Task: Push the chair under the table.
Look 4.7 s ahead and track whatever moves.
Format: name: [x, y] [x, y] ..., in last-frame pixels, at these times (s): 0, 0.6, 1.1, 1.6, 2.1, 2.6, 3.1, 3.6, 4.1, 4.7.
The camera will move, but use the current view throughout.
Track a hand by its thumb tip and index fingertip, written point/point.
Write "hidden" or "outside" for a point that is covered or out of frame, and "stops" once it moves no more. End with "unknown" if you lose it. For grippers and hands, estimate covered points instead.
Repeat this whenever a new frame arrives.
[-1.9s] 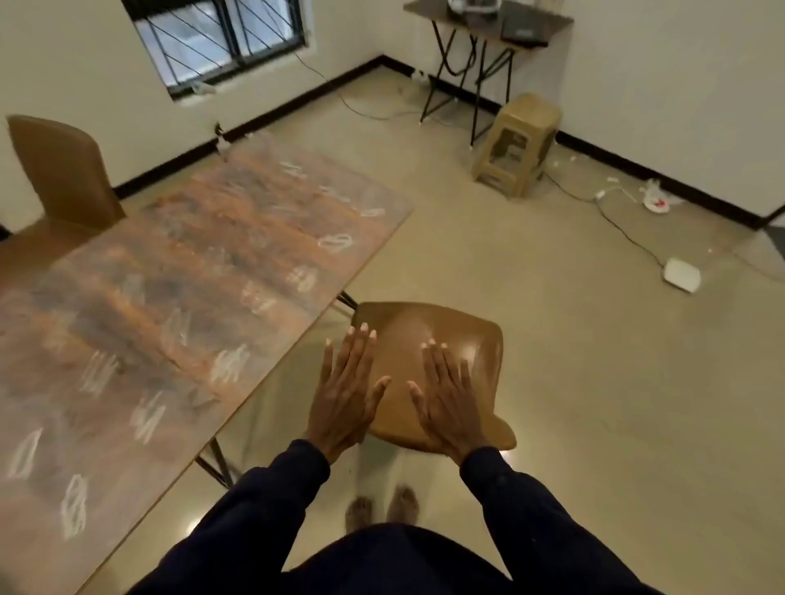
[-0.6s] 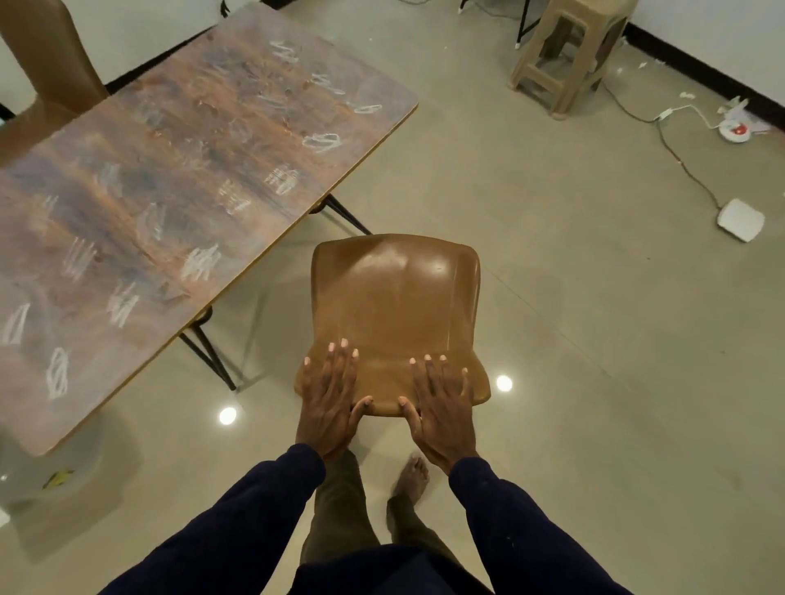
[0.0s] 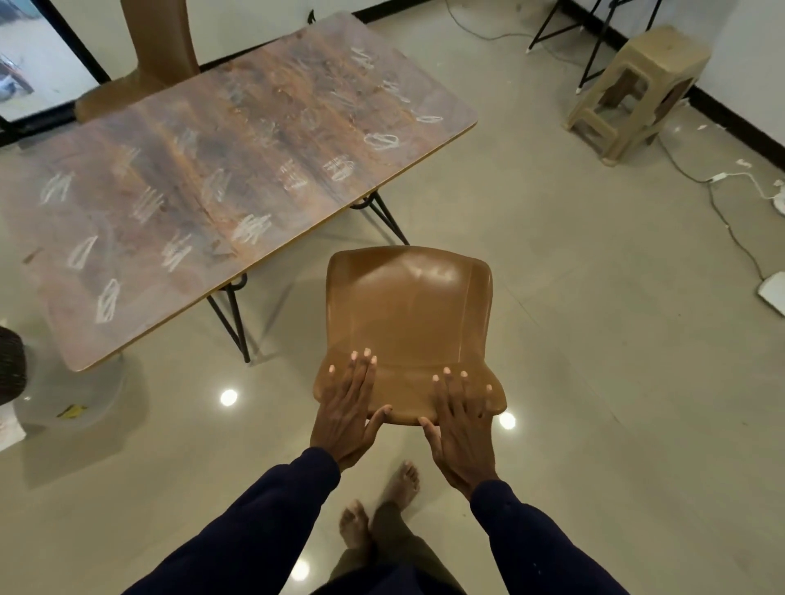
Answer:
brown leather chair: [408, 331] [385, 330] [381, 302] [379, 288] [368, 276] [365, 283] [374, 293] [382, 296] [394, 303] [414, 338]
left hand: [385, 404]/[369, 362] [398, 408]/[373, 375] [446, 359]/[413, 341] [430, 338]/[394, 323] [392, 331]/[361, 312] [411, 334]/[375, 318] [441, 338]/[408, 330] [424, 360]/[391, 344] [424, 370]/[390, 347] [494, 410]/[451, 399]
right hand: [422, 412]/[438, 378] [430, 397]/[434, 360] [463, 331]/[452, 306] [452, 303]/[435, 286] [427, 306]/[415, 294] [434, 301]/[417, 287] [458, 299]/[432, 288] [446, 334]/[435, 321] [459, 353]/[442, 334] [517, 388]/[490, 368]

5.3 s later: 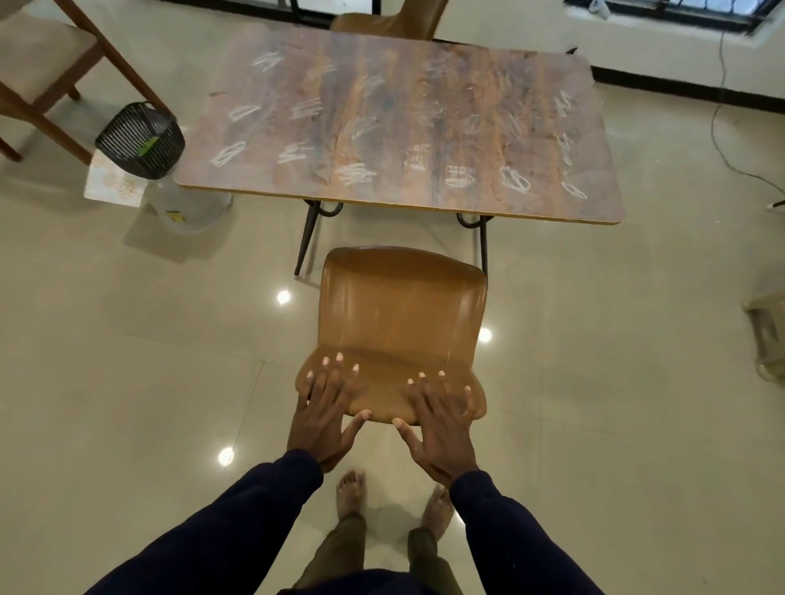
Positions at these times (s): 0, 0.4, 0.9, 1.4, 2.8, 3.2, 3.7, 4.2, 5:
brown leather chair: [397, 334] [398, 337] [398, 331] [397, 328] [381, 325] stops
left hand: [364, 407]/[351, 369] [368, 409]/[355, 371] [368, 398]/[358, 358] [363, 391]/[352, 351] [621, 329]/[586, 303] [662, 251]/[625, 247] [693, 143]/[655, 151] [706, 65]/[666, 80] outside
right hand: [396, 417]/[407, 389] [405, 417]/[412, 388] [405, 402]/[413, 376] [397, 397]/[410, 376] [664, 323]/[645, 306] [696, 248]/[679, 233] [719, 144]/[702, 136] [721, 57]/[702, 52] outside

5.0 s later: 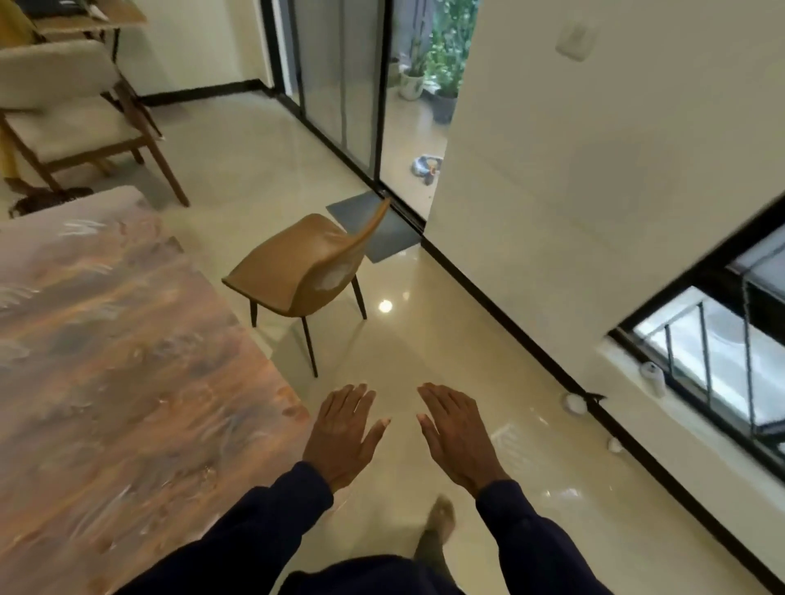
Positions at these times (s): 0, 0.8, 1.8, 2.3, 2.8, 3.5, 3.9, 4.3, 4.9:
brown leather chair: [309, 264] [309, 264] [319, 246] [331, 254] [320, 250] [285, 254] [289, 245] [299, 244] [332, 249]
left hand: [379, 417]/[366, 396] [392, 247]/[372, 247] [349, 231]/[334, 249] [365, 245]/[346, 253] [356, 239]/[335, 242] [330, 224]/[312, 237] [331, 214]/[311, 226] [344, 201]/[326, 209] [380, 191]/[371, 207]
right hand: [423, 416]/[422, 393] [411, 238]/[405, 227] [364, 214]/[363, 223] [383, 234]/[373, 236] [365, 221]/[358, 226] [328, 202]/[317, 210] [339, 198]/[319, 203] [343, 188]/[325, 195] [366, 180]/[351, 194]

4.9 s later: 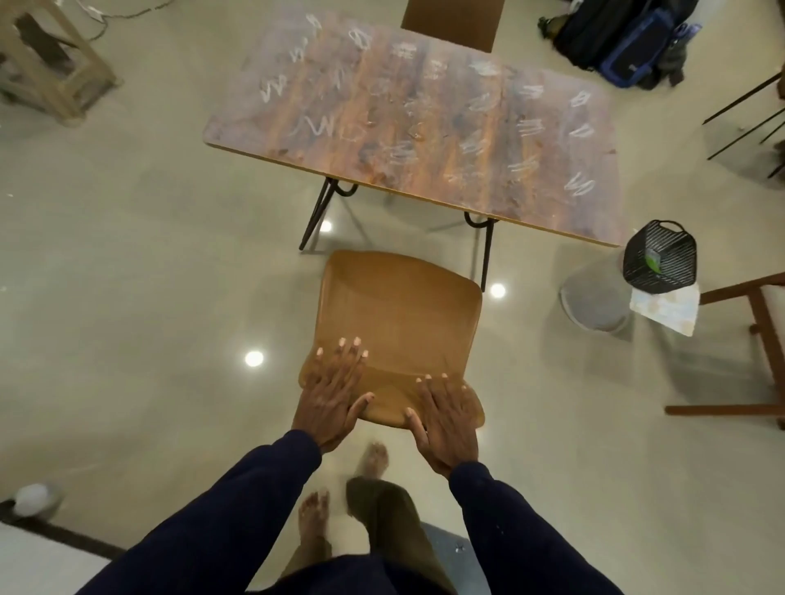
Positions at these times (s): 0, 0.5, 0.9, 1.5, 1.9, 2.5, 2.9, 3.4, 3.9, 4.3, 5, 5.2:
brown leather chair: [395, 339] [388, 347] [379, 341] [371, 325] [382, 305] [390, 305] [393, 313] [392, 317] [394, 330] [398, 317] [399, 314] [387, 302]
left hand: [367, 389]/[358, 353] [362, 404]/[356, 374] [379, 406]/[366, 381] [389, 381]/[376, 347] [354, 329]/[349, 302] [340, 303]/[345, 283] [337, 297]/[345, 281] [356, 316]/[355, 297] [362, 355]/[359, 336] [367, 331]/[364, 316] [374, 329]/[370, 314] [398, 331]/[396, 316]
right hand: [410, 407]/[421, 387] [405, 425]/[412, 406] [424, 404]/[422, 386] [436, 371]/[433, 345] [401, 346]/[410, 326] [383, 324]/[398, 308] [376, 330]/[392, 319] [401, 341]/[411, 329] [406, 375]/[414, 363] [414, 349]/[421, 346] [418, 345]/[427, 336] [444, 339]/[442, 336]

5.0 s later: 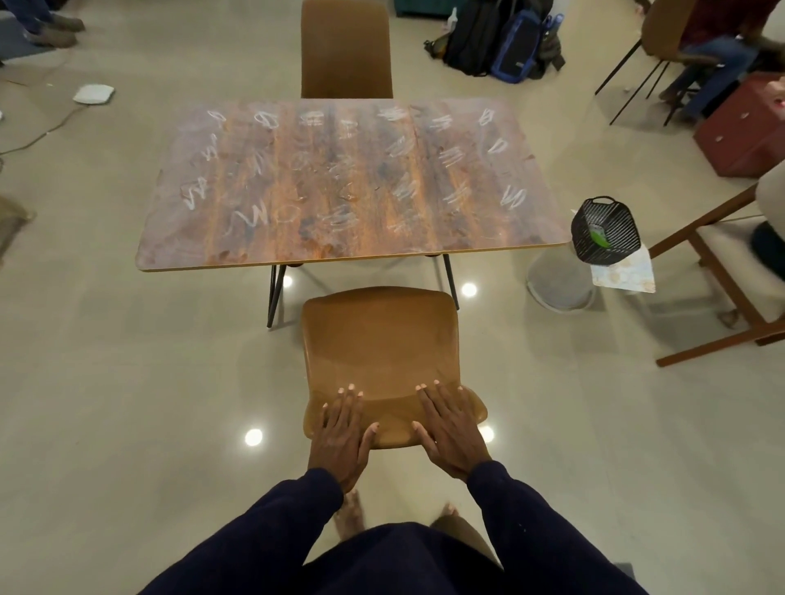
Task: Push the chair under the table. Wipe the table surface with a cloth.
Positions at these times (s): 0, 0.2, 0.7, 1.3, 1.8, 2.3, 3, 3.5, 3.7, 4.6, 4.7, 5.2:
brown leather chair: [386, 368] [382, 386] stops
green cloth: [599, 238] [599, 238] [599, 238] [599, 238] [599, 238] [599, 238] [589, 237] [635, 182] [634, 155] [526, 194] [525, 194] [540, 204]
left hand: [370, 419]/[361, 400] [395, 412]/[387, 393] [543, 365]/[523, 361] [648, 265]/[624, 272] [641, 200]/[627, 201] [611, 202]/[603, 198] [590, 214]/[582, 213] [612, 182]/[596, 187] [611, 167]/[595, 168] [544, 218]/[526, 230] [544, 223]/[527, 234] [542, 238]/[526, 246]
right hand: [418, 419]/[423, 402] [441, 406]/[438, 397] [573, 364]/[559, 354] [666, 288]/[663, 271] [668, 225]/[659, 211] [617, 223]/[610, 218] [594, 243]/[590, 233] [641, 181]/[633, 175] [633, 154]/[626, 145] [528, 204]/[511, 195] [523, 206]/[506, 195] [541, 221]/[519, 213]

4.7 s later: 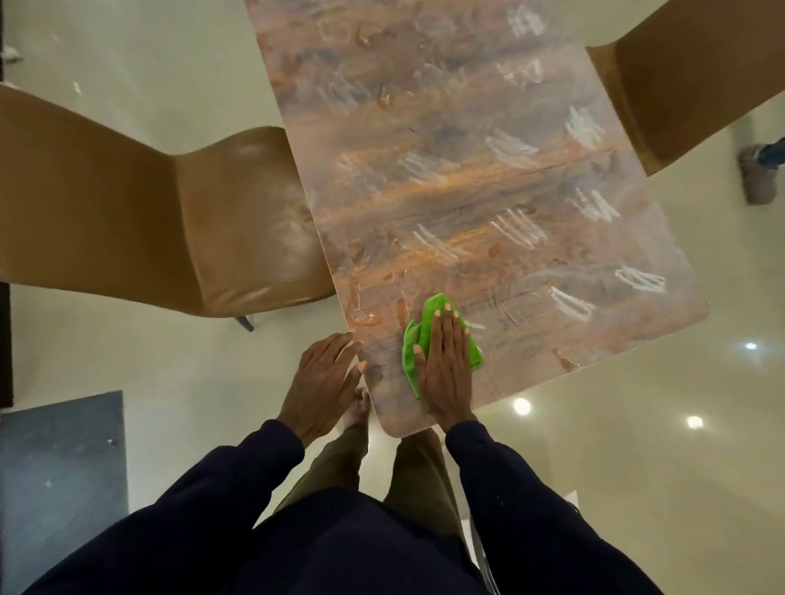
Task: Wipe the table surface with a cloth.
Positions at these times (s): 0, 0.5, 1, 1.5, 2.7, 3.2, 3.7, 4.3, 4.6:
green cloth: [439, 341] [440, 377] [430, 377] [423, 354] [467, 361] [488, 364] [493, 347] [506, 318] [465, 336]
left hand: [360, 366]/[354, 348] [347, 373]/[343, 355] [348, 373]/[343, 353] [338, 375]/[335, 351] [353, 351]/[348, 327] [407, 347]/[391, 315] [407, 339]/[387, 311] stops
right hand: [419, 343]/[441, 314] [416, 385]/[421, 346] [399, 397]/[395, 356] [396, 354]/[393, 320] [435, 353]/[445, 324] [458, 361]/[464, 330] [468, 343]/[465, 314] [479, 313]/[473, 286] [439, 344]/[433, 313]

